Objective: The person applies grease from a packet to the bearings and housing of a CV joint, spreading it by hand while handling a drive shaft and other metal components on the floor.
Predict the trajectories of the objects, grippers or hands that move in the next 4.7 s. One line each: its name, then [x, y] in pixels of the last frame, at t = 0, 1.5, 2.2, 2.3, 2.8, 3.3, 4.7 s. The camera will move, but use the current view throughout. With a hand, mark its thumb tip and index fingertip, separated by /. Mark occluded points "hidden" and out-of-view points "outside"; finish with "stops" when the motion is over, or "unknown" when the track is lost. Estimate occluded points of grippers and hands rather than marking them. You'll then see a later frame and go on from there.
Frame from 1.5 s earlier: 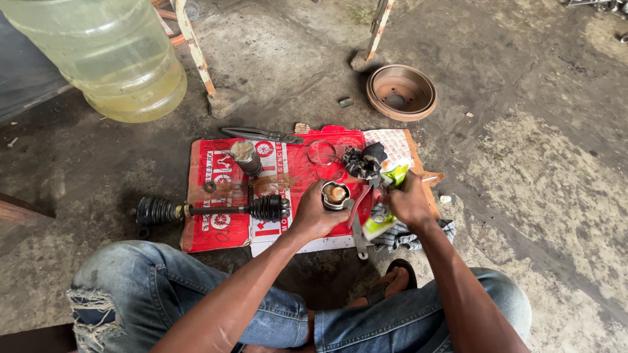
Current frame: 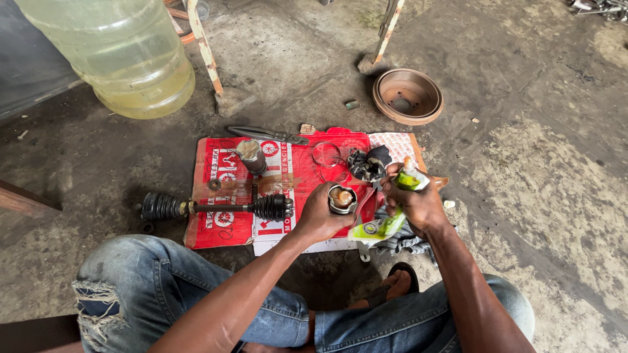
green and white grease pouch: [397, 204] [396, 187] [394, 213] [394, 204] [390, 202] [388, 214] [389, 202]
left hand: [354, 219]/[344, 190] [358, 221]/[341, 195] [350, 209]/[329, 194] [349, 210]/[328, 196] [356, 220]/[337, 192] stops
right hand: [383, 187]/[386, 172] [368, 184]/[371, 183] [381, 189]/[380, 187] [391, 173]/[381, 170] [373, 197]/[374, 175] [377, 213]/[378, 196] [381, 214]/[373, 212]

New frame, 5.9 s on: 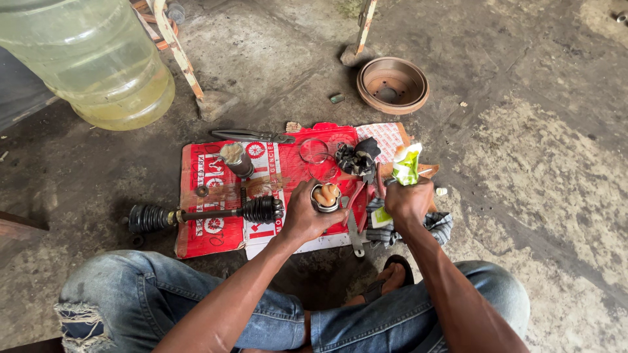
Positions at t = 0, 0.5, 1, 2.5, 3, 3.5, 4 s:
green and white grease pouch: [400, 183] [379, 188] [377, 194] [397, 190] [392, 194] [399, 209] [381, 195]
right hand: [401, 189]/[395, 187] [380, 172]/[387, 172] [370, 197]/[358, 173] [395, 179]/[410, 173] [376, 170]/[378, 154] [374, 198]/[366, 173] [366, 200]/[347, 183]

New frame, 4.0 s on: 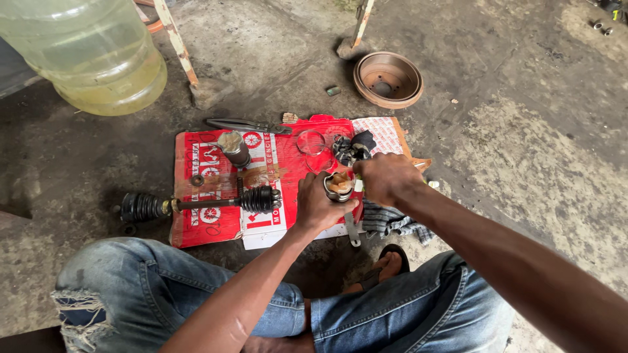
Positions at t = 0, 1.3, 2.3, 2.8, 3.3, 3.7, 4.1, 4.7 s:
green and white grease pouch: [387, 183] [385, 196] [385, 194] [387, 199] [388, 197] [372, 183] [346, 168] [344, 169]
metal CV joint housing with stub shaft: [339, 187] [326, 188] [343, 184] [345, 186] [347, 186] [361, 201] stops
left hand: [356, 205]/[334, 178] [342, 200]/[327, 173] [340, 194]/[319, 196] [343, 199]/[321, 199] [343, 191]/[308, 178] [381, 196]/[379, 197] [357, 179]/[354, 176] [334, 166]/[337, 168]
right hand: [372, 188]/[352, 171] [366, 175]/[362, 154] [370, 169]/[373, 156] [368, 173]/[372, 159] [369, 172]/[376, 155] [369, 160]/[365, 151] [352, 160]/[351, 161] [346, 172]/[341, 160]

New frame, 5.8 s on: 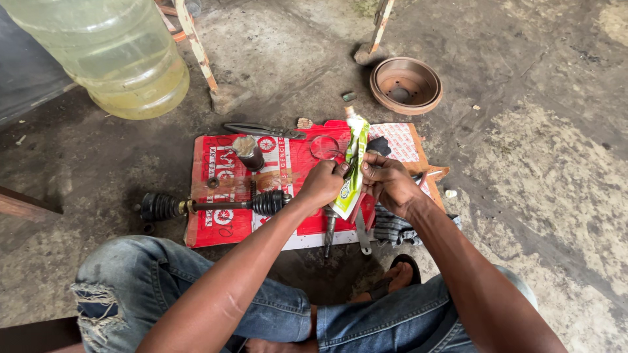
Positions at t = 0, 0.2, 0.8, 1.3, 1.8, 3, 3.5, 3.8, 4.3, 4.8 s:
green and white grease pouch: [353, 167] [363, 163] [361, 168] [341, 179] [344, 181] [358, 174] [360, 182] [361, 177] [375, 178] [366, 179]
left hand: [347, 164]/[343, 181] [354, 173]/[354, 182] [343, 166]/[342, 174] [339, 176]/[330, 177] [334, 174]/[339, 178] [351, 157]/[342, 163] [359, 154]/[331, 170] [351, 144]/[341, 170] [350, 153]/[336, 171] [357, 155]/[340, 179]
right hand: [365, 165]/[359, 157] [371, 169]/[365, 154] [376, 164]/[381, 148] [357, 164]/[353, 163] [360, 175]/[358, 164] [368, 150]/[361, 152] [365, 156]/[361, 157] [369, 154]/[367, 154] [382, 158]/[377, 157] [372, 159]/[368, 158]

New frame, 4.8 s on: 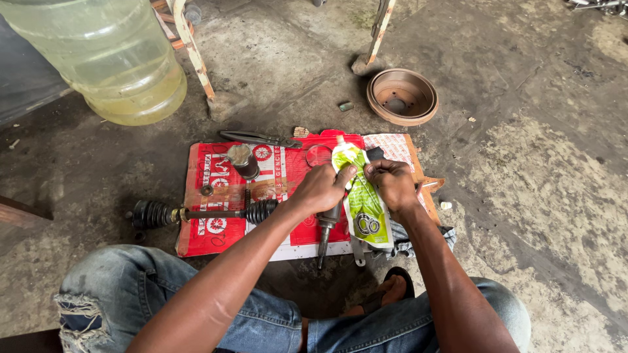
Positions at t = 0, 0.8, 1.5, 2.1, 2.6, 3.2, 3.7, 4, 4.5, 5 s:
green and white grease pouch: [361, 194] [362, 197] [349, 208] [342, 192] [328, 169] [341, 182] [338, 198] [336, 197] [337, 206] [341, 203]
left hand: [351, 170]/[335, 194] [349, 186]/[334, 208] [344, 185]/[327, 199] [334, 184]/[330, 197] [315, 160]/[316, 175] [338, 128]/[331, 152] [351, 154]/[347, 155] [352, 160]/[338, 159] [354, 173]/[337, 160] [347, 179]/[337, 185]
right hand: [367, 174]/[363, 172] [368, 181]/[364, 178] [366, 167]/[361, 172] [367, 167]/[361, 162] [354, 185]/[359, 152] [373, 147]/[356, 170] [357, 160]/[353, 165] [360, 167]/[361, 184] [358, 173]/[370, 171] [371, 189]/[356, 174]

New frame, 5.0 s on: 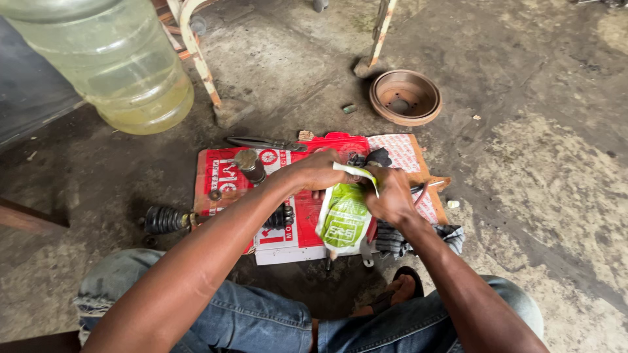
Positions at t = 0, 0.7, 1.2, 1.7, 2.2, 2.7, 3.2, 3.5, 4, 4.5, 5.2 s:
green and white grease pouch: [347, 204] [346, 203] [348, 203] [350, 202] [349, 206] [355, 198] [364, 199] [356, 193] [351, 196] [355, 201] [356, 198]
left hand: [352, 180]/[343, 187] [353, 179]/[347, 167] [342, 182]/[344, 187] [355, 184]/[352, 186] [351, 189]/[349, 191] [345, 188]/[346, 181] [352, 188]/[351, 190] [356, 187]/[350, 191] [350, 187]/[346, 178] [338, 197]/[343, 193] [336, 199]/[345, 198]
right hand: [377, 190]/[361, 175] [359, 180]/[356, 173] [368, 186]/[360, 177] [374, 189]/[356, 176] [369, 197]/[357, 195] [364, 187]/[358, 191] [361, 189]/[357, 192] [370, 188]/[360, 182] [366, 200]/[363, 192] [362, 201]/[354, 194] [353, 200]/[349, 202]

